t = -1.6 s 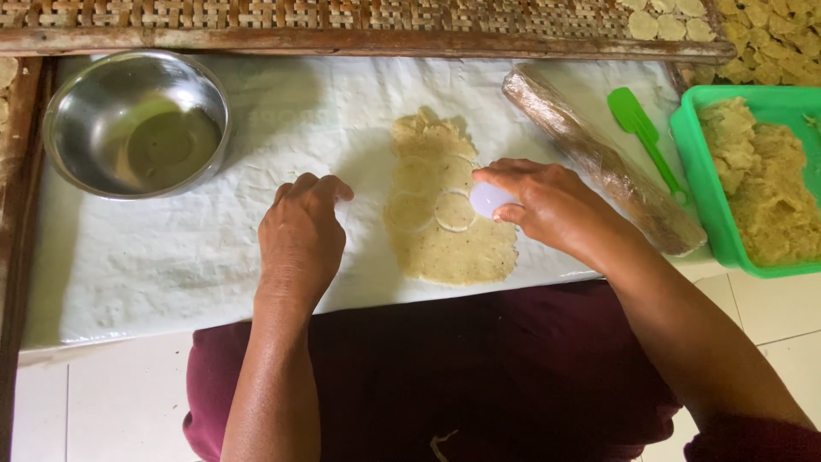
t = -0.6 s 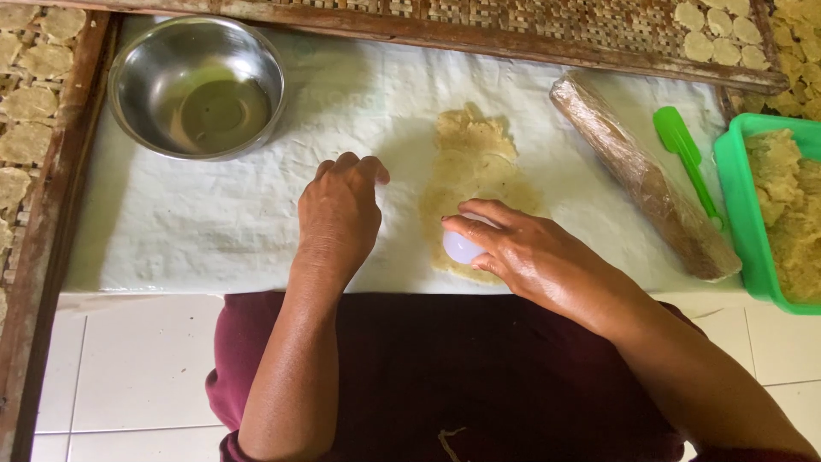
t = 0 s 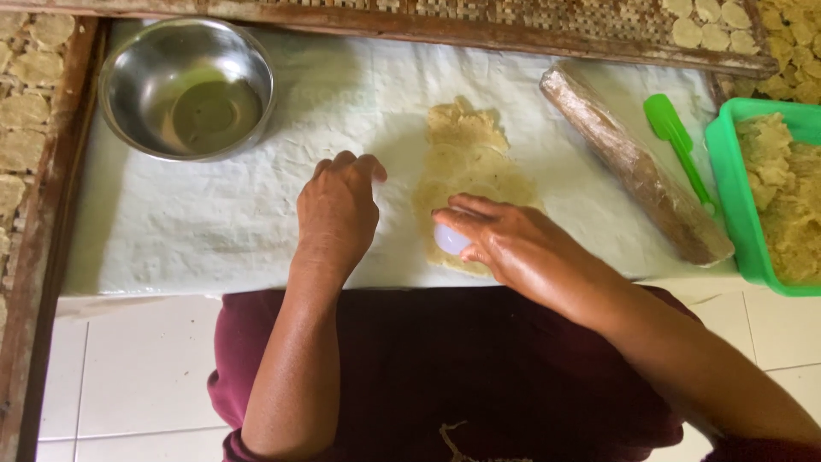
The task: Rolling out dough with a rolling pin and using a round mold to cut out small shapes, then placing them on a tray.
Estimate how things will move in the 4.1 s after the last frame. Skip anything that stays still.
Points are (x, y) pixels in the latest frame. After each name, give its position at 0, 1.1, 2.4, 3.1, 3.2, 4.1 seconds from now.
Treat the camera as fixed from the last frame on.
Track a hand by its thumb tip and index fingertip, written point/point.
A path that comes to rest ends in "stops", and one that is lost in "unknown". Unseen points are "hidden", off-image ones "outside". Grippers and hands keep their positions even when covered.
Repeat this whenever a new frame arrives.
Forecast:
small round white plastic mold: (454, 236) (566, 193) (524, 226) (524, 232) (564, 204) (588, 211)
right hand: (466, 256)/(443, 212) (566, 217)/(556, 162) (530, 247)/(513, 206) (535, 244)/(518, 202) (556, 230)/(542, 193) (497, 131)/(479, 113)

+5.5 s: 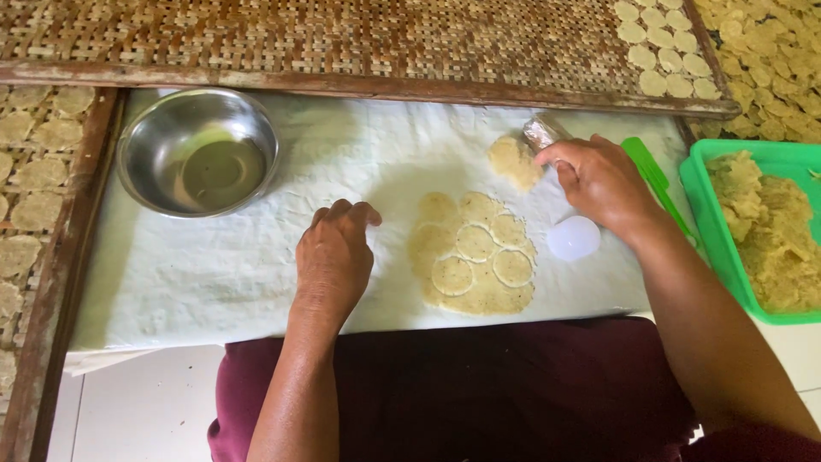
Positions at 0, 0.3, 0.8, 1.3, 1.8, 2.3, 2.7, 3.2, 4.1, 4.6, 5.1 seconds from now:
right hand: (558, 177)/(541, 167) (534, 210)/(497, 197) (531, 213)/(506, 211) (549, 181)/(515, 160) (529, 168)/(535, 175) (552, 166)/(527, 156) (539, 170)/(515, 154) (460, 228)/(427, 221) (443, 229)/(409, 238) (440, 240)/(408, 237) (426, 274)/(428, 267)

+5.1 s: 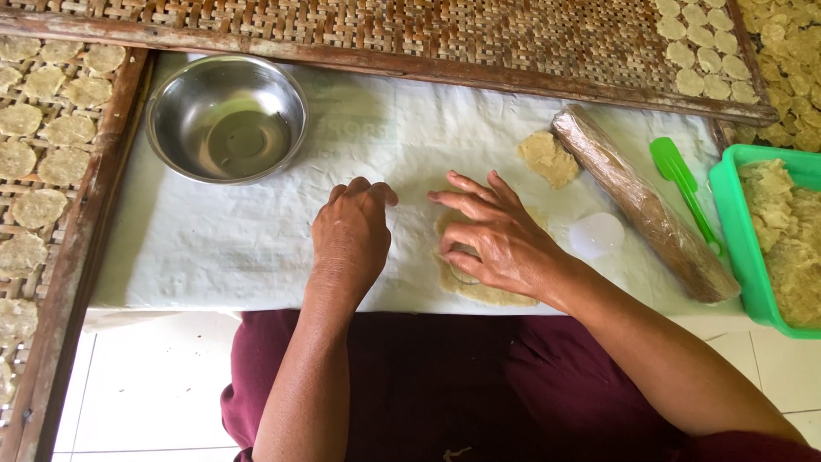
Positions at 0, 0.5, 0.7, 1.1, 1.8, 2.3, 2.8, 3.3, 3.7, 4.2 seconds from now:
strip of scrap dough: (490, 294) (490, 294) (490, 294) (490, 294) (469, 288) (465, 287) (460, 285) (468, 285) (467, 283) (459, 286)
right hand: (448, 260)/(450, 253) (460, 240)/(437, 243) (446, 247)/(442, 242) (445, 259)/(444, 255) (461, 260)/(442, 255) (442, 287)/(445, 282) (448, 283)/(454, 274) (462, 298)/(456, 280) (460, 274)/(459, 275) (446, 282)/(428, 262)

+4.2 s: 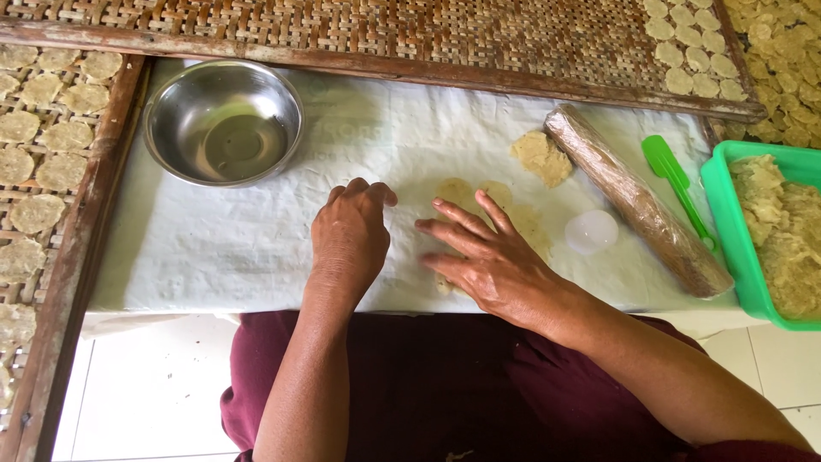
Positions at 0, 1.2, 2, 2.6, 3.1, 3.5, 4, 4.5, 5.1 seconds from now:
strip of scrap dough: (449, 285) (512, 283) (506, 273) (524, 277) (524, 280) (525, 282) (620, 288) (553, 166) (556, 164)
right hand: (441, 282)/(422, 263) (529, 285)/(520, 276) (509, 281)/(513, 267) (528, 279)/(527, 261) (512, 298)/(526, 287) (543, 326)/(550, 309) (671, 310)/(663, 296) (566, 162)/(573, 147) (594, 165)/(572, 154)

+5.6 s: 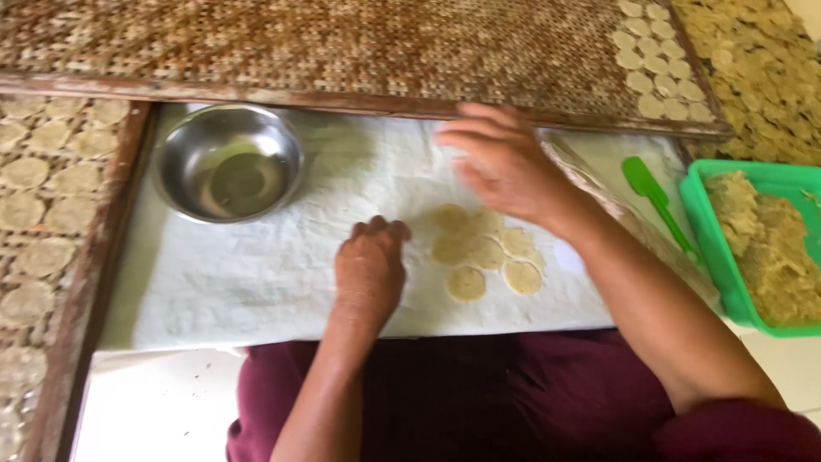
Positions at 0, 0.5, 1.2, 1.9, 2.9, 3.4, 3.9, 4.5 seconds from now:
left hand: (386, 254)/(403, 238) (406, 264)/(409, 240) (393, 260)/(408, 246) (369, 249)/(388, 237) (349, 256)/(368, 243) (350, 256)/(369, 245) stops
right hand: (451, 165)/(438, 144) (191, 202)/(284, 210) (404, 141)/(401, 143) (544, 178)/(541, 176) (553, 252)/(551, 248) (538, 271)/(543, 261) (561, 239)/(548, 241) (562, 195)/(545, 194)

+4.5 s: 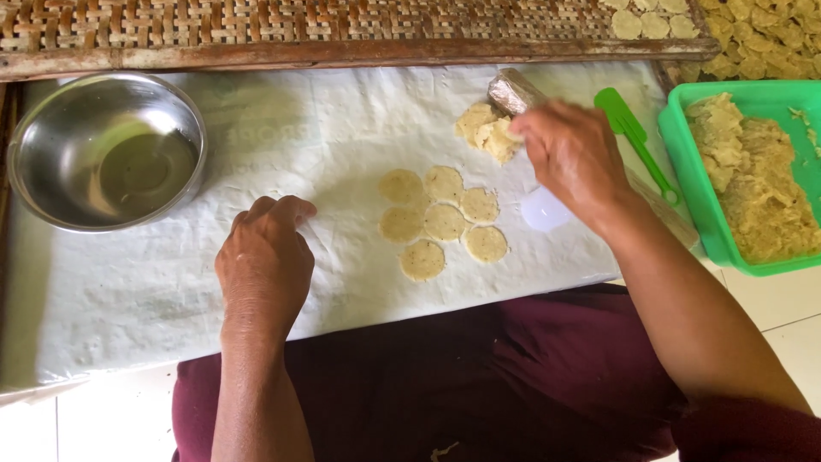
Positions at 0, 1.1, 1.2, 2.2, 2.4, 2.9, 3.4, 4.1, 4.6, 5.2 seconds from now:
left hand: (285, 233)/(306, 216) (287, 231)/(308, 214) (287, 230)/(307, 215) (289, 230)/(308, 214) (288, 232)/(308, 216) (246, 225)/(275, 207) (250, 227)/(274, 210) (254, 235)/(281, 210) stops
right hand: (532, 137)/(512, 136) (505, 224)/(474, 225) (504, 229)/(474, 228) (499, 232)/(467, 246) (506, 223)/(473, 231) (538, 148)/(498, 142) (530, 130)/(511, 129) (453, 208)/(423, 204) stops

